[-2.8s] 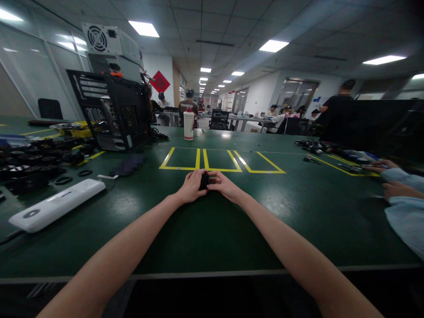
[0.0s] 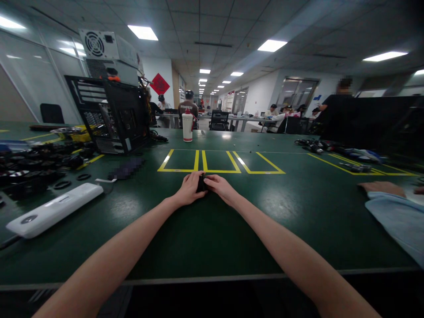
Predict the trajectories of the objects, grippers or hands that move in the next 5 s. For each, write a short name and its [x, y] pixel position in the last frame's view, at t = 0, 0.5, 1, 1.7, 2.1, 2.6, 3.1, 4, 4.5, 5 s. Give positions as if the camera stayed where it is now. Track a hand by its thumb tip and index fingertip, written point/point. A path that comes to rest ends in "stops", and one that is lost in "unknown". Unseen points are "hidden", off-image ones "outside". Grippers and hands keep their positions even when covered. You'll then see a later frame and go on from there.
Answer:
black plastic housing: [201, 184] [201, 183] [201, 183] [200, 184] [200, 185] [197, 203] [197, 204] [197, 210] stops
left hand: [205, 192]/[206, 174] [205, 191]/[206, 174] [205, 192]/[206, 175] [204, 193]/[205, 176] [204, 194]/[205, 177] [200, 214]/[204, 192] [201, 214]/[204, 193] [201, 220]/[204, 198] stops
right hand: [205, 180]/[204, 177] [205, 177]/[205, 177] [206, 181]/[206, 178] [204, 181]/[205, 178] [204, 187]/[205, 180] [202, 210]/[202, 196] [203, 204]/[201, 195] [203, 206]/[201, 201] [204, 204]/[201, 201] [203, 216]/[202, 201]

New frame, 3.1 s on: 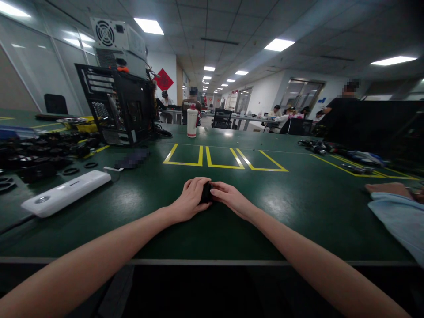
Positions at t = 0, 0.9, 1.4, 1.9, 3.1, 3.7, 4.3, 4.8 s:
black plastic housing: [206, 193] [206, 198] [206, 197] [207, 197] [206, 196] [206, 196] [203, 193] [143, 153]
left hand: [209, 203]/[213, 183] [210, 208]/[213, 187] [209, 208]/[213, 187] [208, 208]/[213, 187] [209, 208]/[213, 187] [209, 208]/[214, 187] [207, 203]/[207, 183] [149, 153]/[139, 154]
right hand: [213, 193]/[210, 185] [213, 194]/[210, 190] [214, 192]/[210, 189] [213, 203]/[211, 190] [213, 205]/[212, 191] [212, 204]/[211, 191] [215, 192]/[216, 185] [218, 186]/[217, 182]

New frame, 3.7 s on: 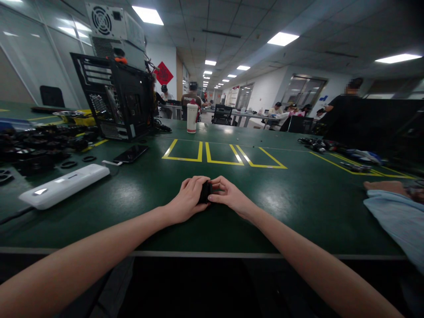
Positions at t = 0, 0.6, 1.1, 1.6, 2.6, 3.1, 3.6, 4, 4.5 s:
black plastic housing: [205, 191] [201, 188] [142, 147] hidden hidden [125, 139] [135, 127] [212, 176] [216, 182]
black plastic ring: hidden [211, 187] [214, 183] [214, 185] [216, 179] [213, 176] [214, 175] [223, 175] hidden
left hand: [208, 202]/[213, 182] [205, 198]/[205, 178] [148, 147]/[137, 148] unknown
right hand: [210, 198]/[210, 186] [214, 186]/[215, 180] [216, 181]/[216, 177] [216, 181]/[215, 178] [219, 176]/[217, 174] [214, 171]/[213, 175] [214, 169]/[213, 173] [224, 173]/[224, 171] [222, 185]/[220, 176]

